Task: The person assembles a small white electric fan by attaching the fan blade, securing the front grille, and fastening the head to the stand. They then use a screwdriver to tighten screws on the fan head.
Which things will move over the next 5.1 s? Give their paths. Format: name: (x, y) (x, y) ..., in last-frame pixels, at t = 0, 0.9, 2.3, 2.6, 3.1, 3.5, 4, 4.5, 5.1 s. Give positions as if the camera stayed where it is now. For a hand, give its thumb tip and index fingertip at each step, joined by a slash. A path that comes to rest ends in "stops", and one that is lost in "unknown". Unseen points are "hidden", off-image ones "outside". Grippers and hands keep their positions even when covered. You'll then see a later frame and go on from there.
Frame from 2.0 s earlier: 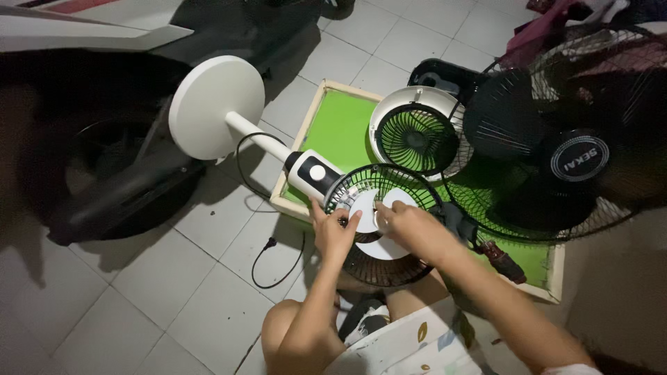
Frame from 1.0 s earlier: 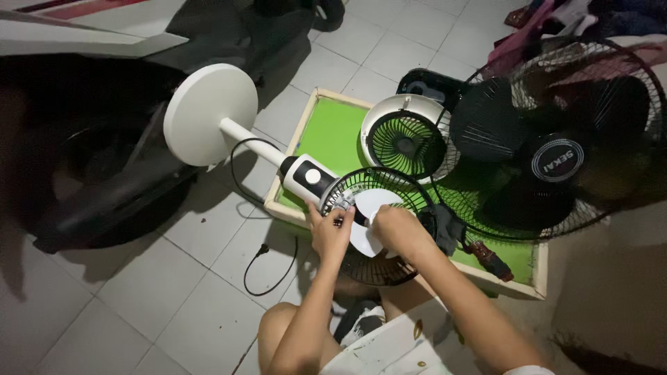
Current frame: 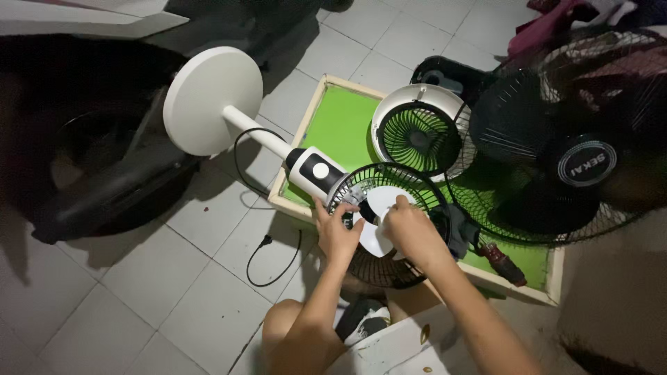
white stand fan with black rear grille: (319, 173) (321, 175) (321, 175) (320, 173) (320, 174) (324, 168) (320, 159) (315, 161) (315, 163)
white-rimmed front fan grille: (421, 134) (421, 134) (421, 134) (421, 134) (421, 134) (421, 134) (420, 135) (419, 125) (424, 108)
left hand: (363, 221)/(356, 211) (360, 218)/(353, 214) (365, 220)/(354, 218) (364, 222)/(352, 227) (365, 223)/(346, 214) (348, 200)/(339, 200) (331, 178)/(326, 182) (335, 177)/(326, 174) (337, 179)/(328, 176)
right hand: (392, 231)/(397, 224) (393, 240)/(389, 209) (390, 231)/(403, 212) (391, 229)/(385, 215) (387, 235)/(383, 212) (389, 157)/(394, 145) (373, 161)/(378, 153) (375, 148)/(380, 147) (390, 138)/(391, 127)

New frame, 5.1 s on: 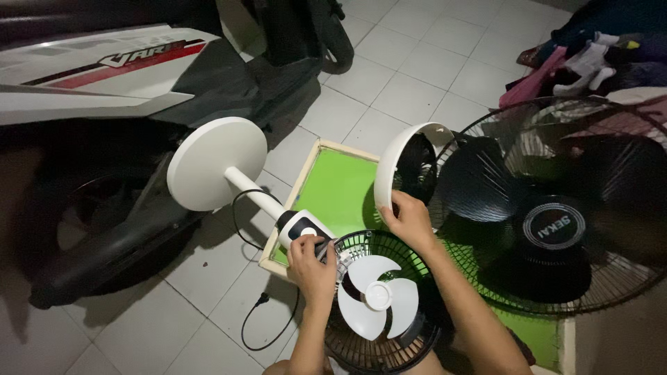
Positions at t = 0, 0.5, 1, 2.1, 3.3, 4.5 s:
white-rimmed front fan grille: (412, 177) (391, 176) (393, 174) (416, 283) (429, 310) (462, 308)
left hand: (330, 245)/(322, 242) (360, 242)/(342, 234) (354, 245)/(342, 238) (355, 297)/(345, 265) (338, 293)/(348, 279) (384, 336)/(378, 298)
right hand: (381, 206)/(381, 194) (386, 222)/(386, 213) (405, 221)/(399, 210) (495, 296)/(473, 283) (504, 306)/(486, 275) (536, 319)/(505, 299)

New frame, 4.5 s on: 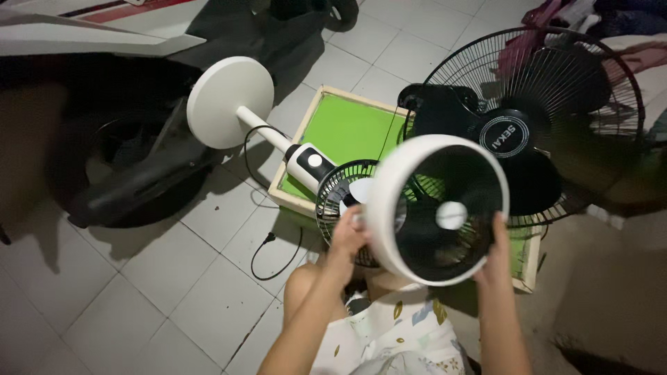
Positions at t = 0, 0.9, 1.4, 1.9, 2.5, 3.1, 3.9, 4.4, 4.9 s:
white-rimmed front fan grille: (438, 211) (293, 166) (292, 166) (289, 169) (299, 167) (351, 178) (401, 205) (390, 206) (373, 210)
left hand: (371, 235)/(367, 208) (271, 198)/(254, 191) (266, 198)/(253, 189) (262, 201)/(251, 194) (267, 202)/(258, 193) (310, 209)/(300, 199) (339, 216)/(351, 209) (346, 228)/(334, 215) (330, 227)/(316, 216)
right hand: (499, 218)/(477, 209) (375, 210)/(369, 197) (376, 222)/(364, 200) (376, 211)/(373, 201) (372, 212)/(369, 204) (428, 201)/(430, 187) (459, 205)/(445, 201) (449, 197)/(442, 188) (428, 203)/(428, 196)

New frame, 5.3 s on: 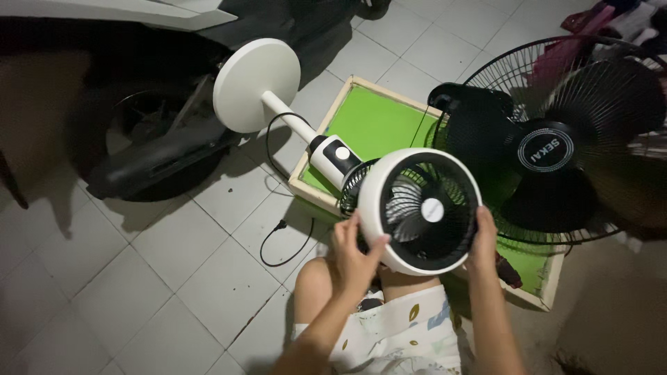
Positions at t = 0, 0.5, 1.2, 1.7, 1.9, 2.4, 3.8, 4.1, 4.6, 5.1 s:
white three-blade fan propeller: (404, 208) (404, 208) (404, 208) (390, 207) (388, 211) (390, 209) (388, 210) (388, 208) (380, 208) (380, 202)
white-rimmed front fan grille: (421, 211) (414, 206) (396, 213) (382, 219) (378, 223) (378, 221) (382, 219) (383, 218) (383, 216) (390, 211)
left hand: (387, 239)/(357, 212) (384, 237)/(348, 205) (359, 232)/(332, 211) (340, 237)/(326, 213) (333, 236)/(323, 215) (333, 231)/(322, 214) (340, 224)/(320, 211) (341, 224)/(322, 212) (344, 223)/(326, 211) (363, 227)/(335, 204)
right hand: (482, 208)/(471, 203) (474, 205)/(463, 201) (452, 211)/(452, 204) (440, 216)/(450, 205) (436, 218)/(442, 211) (432, 214)/(437, 214) (433, 211)/(439, 208) (435, 209)/(441, 201) (406, 197)/(427, 171) (429, 186)/(436, 185)

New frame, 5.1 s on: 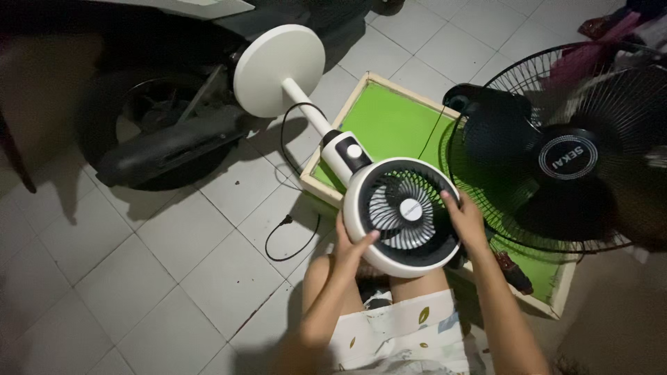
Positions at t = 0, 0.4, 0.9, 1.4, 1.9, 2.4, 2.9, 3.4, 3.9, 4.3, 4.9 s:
white stand fan with black rear grille: (347, 157) (351, 156) (350, 158) (344, 161) (345, 161) (346, 161) (353, 152) (363, 159) (363, 165) (364, 156) (358, 153)
white three-blade fan propeller: (400, 209) (406, 210) (401, 215) (390, 222) (390, 223) (392, 221) hidden hidden hidden hidden hidden
white-rimmed front fan grille: (403, 217) (409, 213) (403, 220) (391, 226) (392, 226) (394, 224) (416, 213) (420, 212) (414, 238) (432, 249) (422, 227)
left hand: (376, 232)/(347, 206) (392, 232)/(349, 201) (371, 236)/(342, 207) (353, 227)/(334, 208) (353, 225)/(337, 209) (351, 217)/(346, 208) (365, 225)/(369, 220) (345, 158)/(377, 171) (344, 151)/(351, 159) (341, 148)/(357, 147) (336, 148)/(349, 145)
right hand: (444, 194)/(450, 192) (452, 192)/(445, 194) (458, 197)/(449, 197) (441, 211)/(441, 199) (440, 214)/(441, 202) (445, 217)/(438, 206) (453, 201)/(467, 157) (454, 239)/(451, 177) (446, 267)/(434, 211) (435, 259)/(408, 239) (398, 265)/(387, 255)

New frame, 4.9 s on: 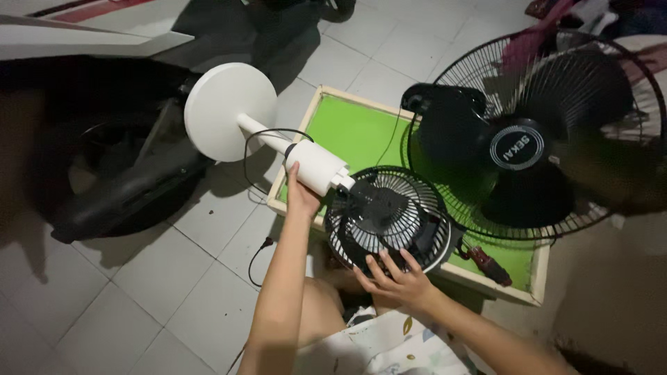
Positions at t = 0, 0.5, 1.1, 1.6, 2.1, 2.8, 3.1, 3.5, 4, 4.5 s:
white stand fan with black rear grille: (317, 167) (317, 166) (319, 170) (326, 158) (355, 125) (341, 143) (339, 147) (334, 148) (330, 144) (343, 136)
white-rimmed front fan grille: (391, 231) (385, 226) (382, 235) (381, 237) (362, 224) (360, 233) (359, 236) (354, 234) (353, 231) (361, 234)
left hand: (295, 164)/(309, 158) (335, 209)/(334, 202) (336, 215)/(331, 201) (339, 213)/(330, 194) (335, 189)/(333, 159) (327, 200)/(322, 177) (330, 198)/(320, 181) (327, 203)/(318, 183) (300, 191)/(303, 182) (295, 224)/(317, 216)
right hand: (370, 276)/(356, 268) (368, 274)/(351, 264) (416, 190)/(430, 179) (413, 193)/(425, 181) (410, 207)/(425, 198) (397, 219)/(418, 208) (395, 223)/(416, 212) (366, 175)/(385, 153) (327, 150)/(338, 129) (343, 145)/(356, 114)

